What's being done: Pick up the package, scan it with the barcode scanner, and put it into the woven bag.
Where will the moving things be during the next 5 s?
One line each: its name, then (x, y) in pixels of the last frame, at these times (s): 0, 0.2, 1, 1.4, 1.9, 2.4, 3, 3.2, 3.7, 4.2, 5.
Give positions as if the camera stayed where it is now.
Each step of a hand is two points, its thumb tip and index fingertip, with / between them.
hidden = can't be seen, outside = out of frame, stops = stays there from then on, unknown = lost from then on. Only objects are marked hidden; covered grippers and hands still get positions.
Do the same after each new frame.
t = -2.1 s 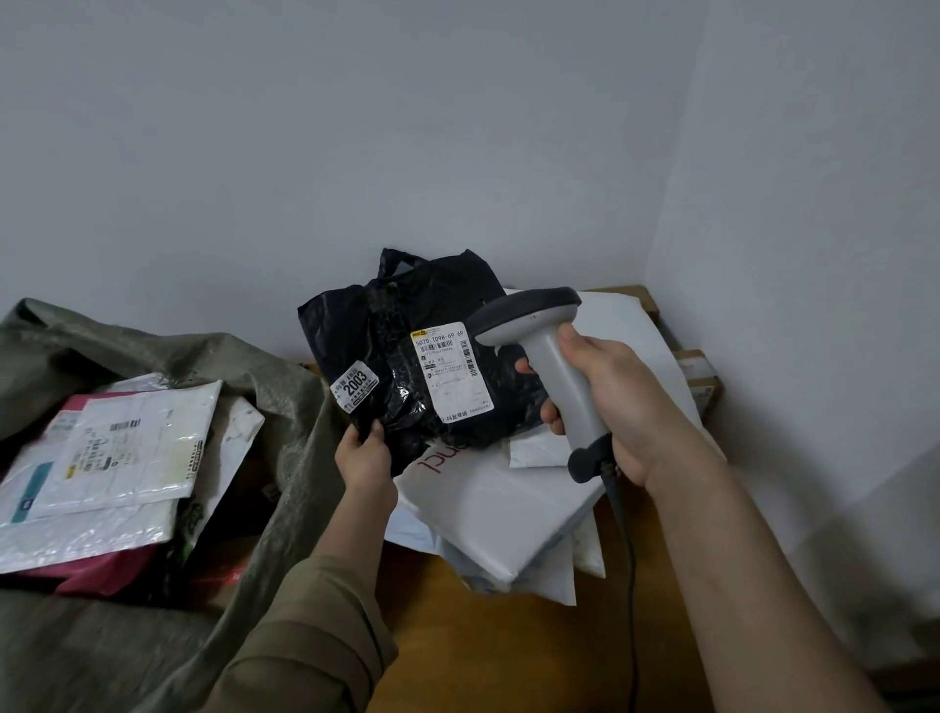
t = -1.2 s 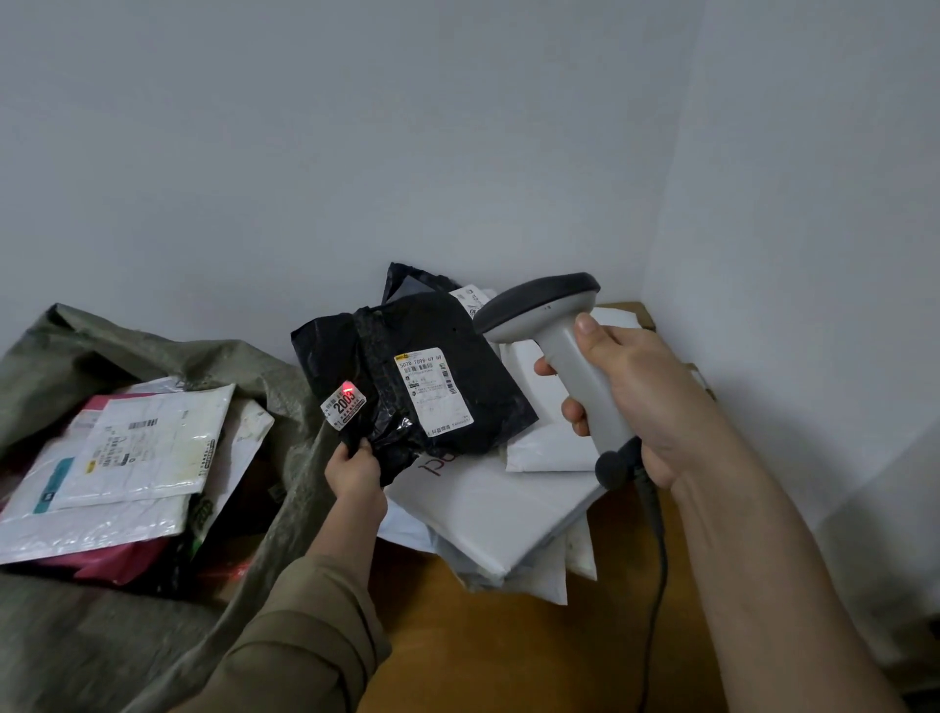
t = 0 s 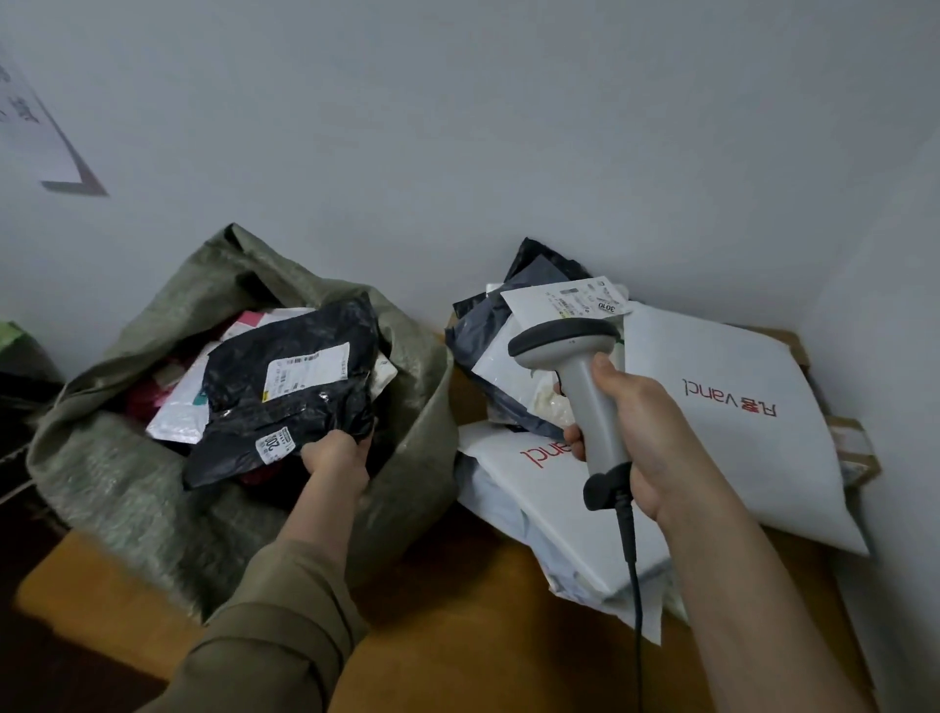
gray handheld barcode scanner: (583, 394) (631, 395) (697, 381) (701, 390) (729, 416) (737, 440) (729, 449) (741, 459) (756, 457) (730, 464) (709, 448)
small white package with 3010 label: (567, 303) (567, 303) (580, 280) (599, 344) (611, 380) (607, 415) (618, 435) (626, 461) (611, 447) (590, 439) (555, 408)
left hand: (328, 441)/(317, 429) (343, 383)/(363, 411) (552, 328)/(539, 326) (567, 397)/(537, 404) (571, 415)/(570, 438) (570, 474)/(571, 475) (570, 492)/(565, 476) (535, 434)/(539, 429) (624, 475)/(602, 484) (564, 479)/(562, 479) (548, 473)/(537, 434)
right hand: (591, 351)/(563, 381) (640, 356)/(606, 383) (713, 356)/(683, 369) (716, 363)/(681, 378) (747, 381)/(711, 403) (753, 402)/(713, 425) (746, 410)/(710, 434) (755, 420)/(719, 444) (771, 422)/(730, 451) (739, 427)/(705, 448) (715, 412)/(677, 430)

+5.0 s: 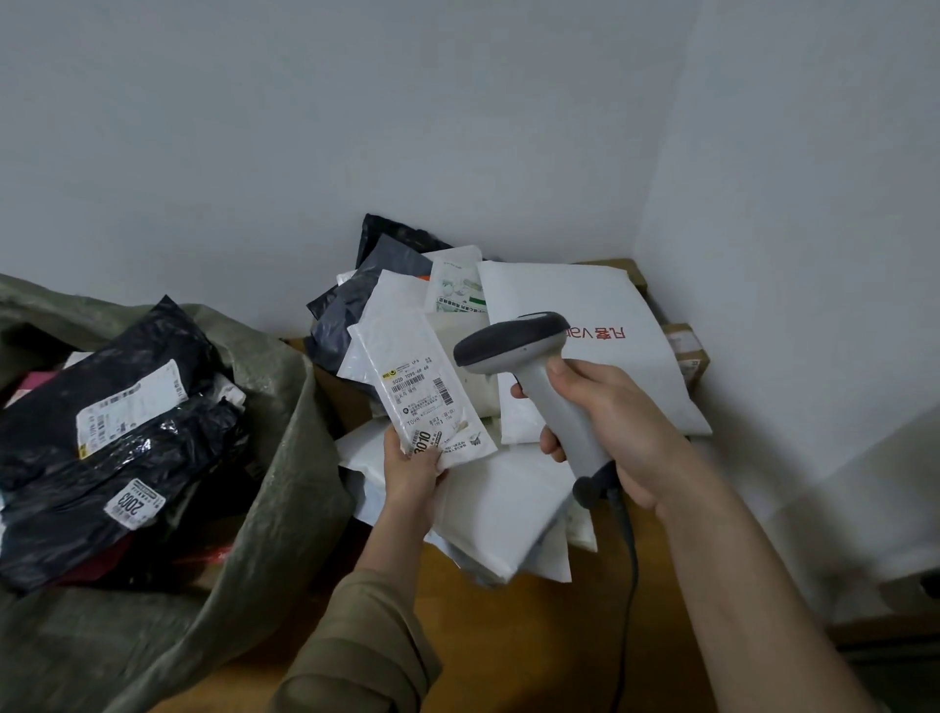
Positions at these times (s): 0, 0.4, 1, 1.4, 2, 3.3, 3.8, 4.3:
gray handheld barcode scanner: (548, 391) (560, 388) (586, 373) (584, 374) (476, 391) (654, 359) (618, 350) (654, 351)
small white package with 3010 label: (420, 388) (411, 391) (414, 393) (415, 394) (182, 369) (249, 465) stops
cream bubble mailer: (467, 360) (467, 360) (467, 360) (467, 360) (467, 360) (466, 354) (443, 267) (506, 367)
left hand: (436, 452)/(416, 417) (427, 450)/(408, 415) (432, 456)/(412, 421) (433, 457)/(410, 422) (226, 461)/(205, 439) (457, 397)/(444, 402) (387, 331)/(386, 321) (436, 441)/(445, 434)
right hand: (544, 356)/(519, 382) (556, 349)/(531, 380) (580, 325)/(554, 360) (577, 326)/(551, 361) (461, 347)/(445, 387) (657, 314)/(627, 341) (623, 309)/(592, 332) (661, 312)/(633, 332)

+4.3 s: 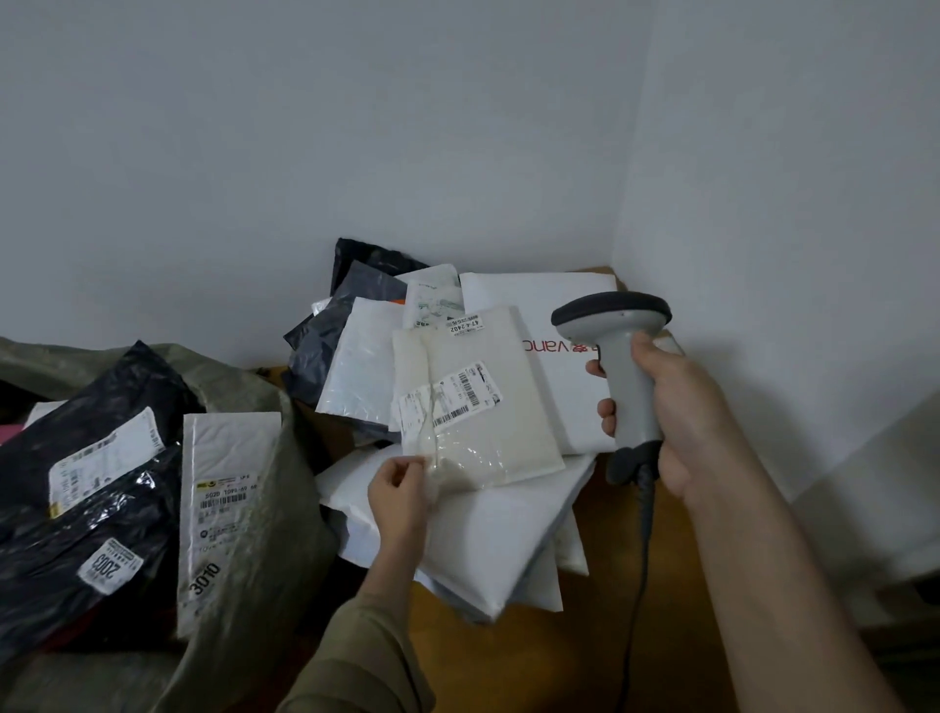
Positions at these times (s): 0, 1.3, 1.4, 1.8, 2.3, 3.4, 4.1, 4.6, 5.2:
gray handheld barcode scanner: (624, 370) (579, 390) (567, 397) (569, 373) (580, 360) (531, 366) (395, 422) (534, 376) (646, 353)
cream bubble mailer: (470, 400) (448, 411) (452, 408) (431, 389) (413, 398) (362, 381) (70, 515) (94, 489) (94, 489)
left hand: (416, 470)/(425, 462) (441, 456)/(443, 458) (449, 458)/(453, 454) (440, 454)/(436, 435) (433, 458)/(435, 440) (382, 443)/(377, 425) (95, 509)/(124, 513) (329, 405)/(335, 401) (508, 427)/(503, 432)
right hand: (628, 330)/(601, 352) (575, 349)/(549, 379) (564, 352)/(538, 386) (563, 319)/(538, 359) (573, 303)/(543, 346) (525, 307)/(491, 352) (373, 376)/(362, 414) (523, 333)/(503, 362) (638, 313)/(617, 336)

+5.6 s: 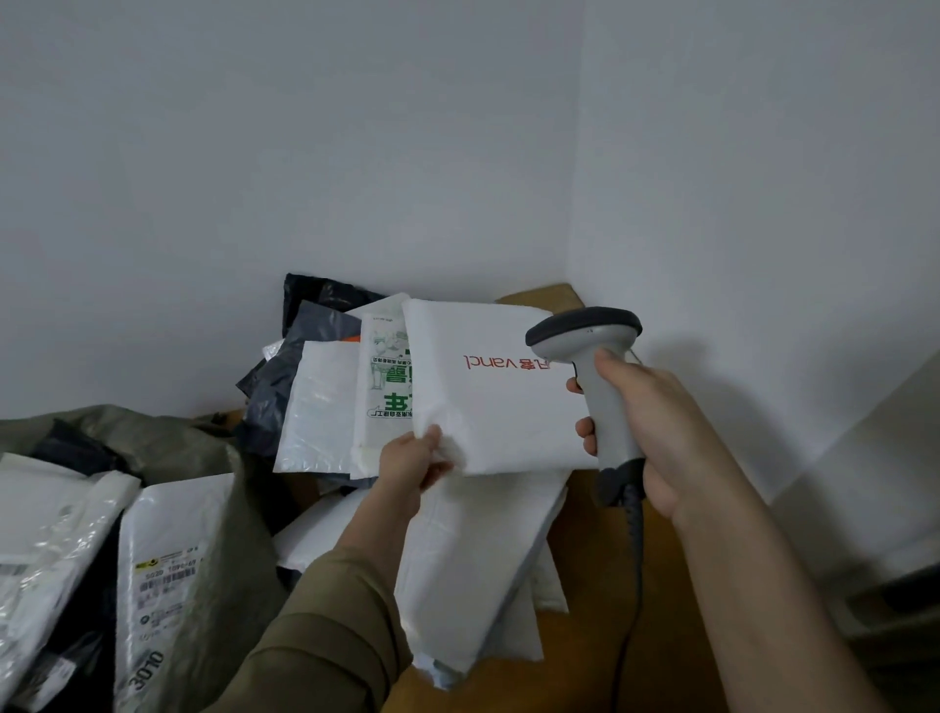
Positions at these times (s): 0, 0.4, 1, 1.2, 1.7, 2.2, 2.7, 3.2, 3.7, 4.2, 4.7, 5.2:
gray handheld barcode scanner: (602, 387) (602, 385) (658, 381) (662, 388) (603, 398) (568, 408) (564, 409) (513, 360) (516, 313) (482, 316) (486, 336) (365, 403)
large white Vancl padded mailer: (496, 387) (451, 367) (448, 341) (409, 383) (435, 439) (429, 425) (428, 414) (425, 412) (428, 410) (417, 408) (416, 411) (330, 386)
left hand: (436, 429)/(438, 444) (378, 363)/(359, 349) (347, 290)/(335, 309) (326, 242)/(318, 217) (360, 453)/(342, 463) (450, 479)/(440, 491) (432, 514)/(431, 509) (434, 517)/(426, 507) (434, 522)/(421, 495) (434, 534)/(428, 510) (431, 537)/(422, 514) (302, 508)/(294, 484)
right hand: (592, 348)/(573, 369) (598, 336)/(570, 357) (669, 333)/(621, 348) (676, 337)/(631, 352) (608, 353)/(573, 370) (563, 363)/(541, 380) (556, 370)/(537, 381) (504, 317)/(488, 342) (501, 274)/(492, 304) (463, 273)/(459, 305) (472, 292)/(461, 323) (350, 359)/(325, 388)

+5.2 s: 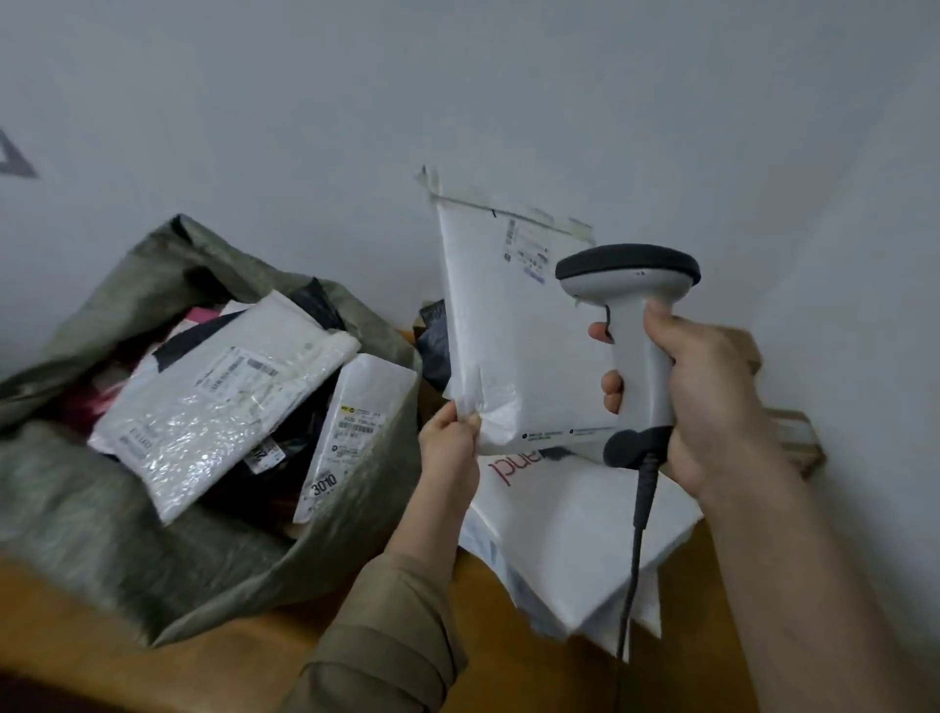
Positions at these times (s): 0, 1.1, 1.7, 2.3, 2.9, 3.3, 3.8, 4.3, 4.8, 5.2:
gray handheld barcode scanner: (637, 338) (660, 372) (762, 402) (805, 405) (831, 414) (836, 407) (821, 415) (731, 441) (731, 439) (753, 433)
large white Vancl padded mailer: (529, 331) (230, 377) stops
large white Vancl padded mailer: (573, 526) (573, 526) (573, 526) (626, 418) (627, 443) (616, 377) (577, 458) (582, 500) (579, 491) (570, 445)
pale blue plastic mailer: (499, 566) (499, 566) (499, 566) (604, 470) (611, 493) (696, 602) stops
left hand: (474, 417)/(470, 397) (456, 414)/(450, 419) (480, 528)/(522, 460) (543, 428)/(551, 445) (518, 462)/(540, 462) (519, 354)/(536, 362) (509, 449)/(506, 439) (525, 525)/(528, 515) (521, 499)/(521, 469) (492, 385)/(461, 371)
right hand: (644, 298)/(607, 314) (662, 332)/(627, 356) (769, 360)/(729, 385) (819, 371)/(778, 377) (853, 378)/(811, 382) (854, 372)/(808, 374) (837, 381)/(790, 387) (738, 399)/(709, 421) (737, 397)/(709, 416) (758, 393)/(724, 408)

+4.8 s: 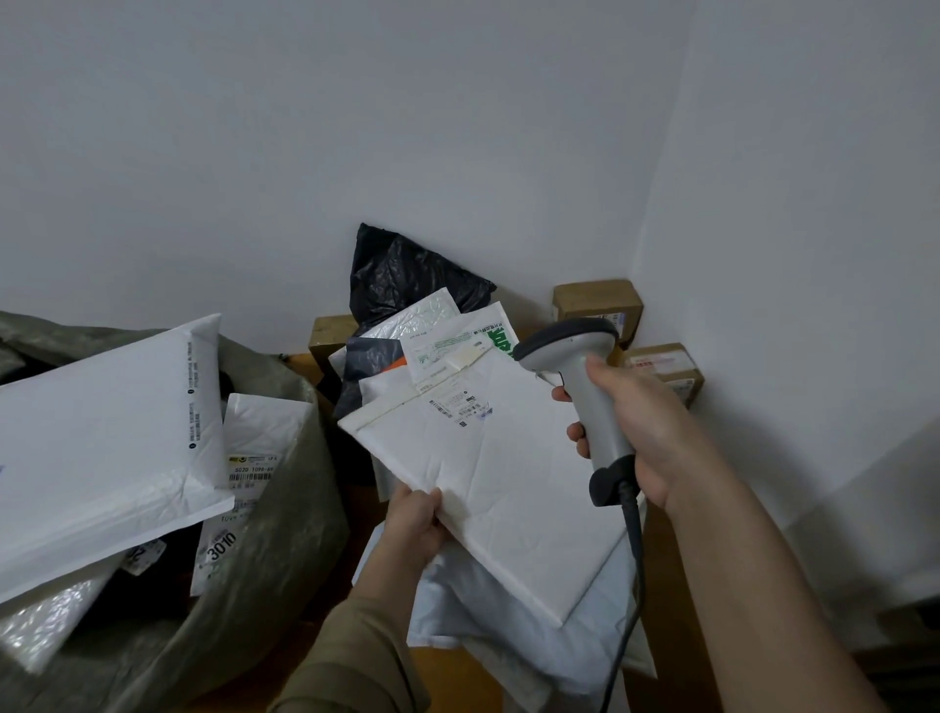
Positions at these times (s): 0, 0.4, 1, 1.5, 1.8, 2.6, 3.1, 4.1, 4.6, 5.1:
gray handheld barcode scanner: (587, 394) (606, 383) (588, 387) (608, 385) (606, 387) (636, 360) (638, 355) (482, 380) (458, 384) (330, 447)
large white Vancl padded mailer: (492, 473) (464, 434) (479, 433) (486, 439) (489, 435) (440, 410) (433, 415) (40, 475) (68, 454) (60, 459)
left hand: (440, 497)/(436, 467) (380, 394)/(346, 387) (430, 515)/(398, 499) (406, 451)/(337, 483) (474, 494)/(454, 483) (363, 448)/(350, 429) (361, 454)/(349, 435) (132, 526)/(122, 529) (65, 571)/(50, 608) outside
right hand: (583, 353)/(566, 377) (601, 345)/(580, 366) (584, 351)/(570, 368) (605, 350)/(595, 368) (606, 352)/(593, 369) (635, 321)/(609, 356) (639, 317)/(617, 345) (474, 338)/(455, 365) (417, 372)/(419, 379) (290, 458)/(305, 445)

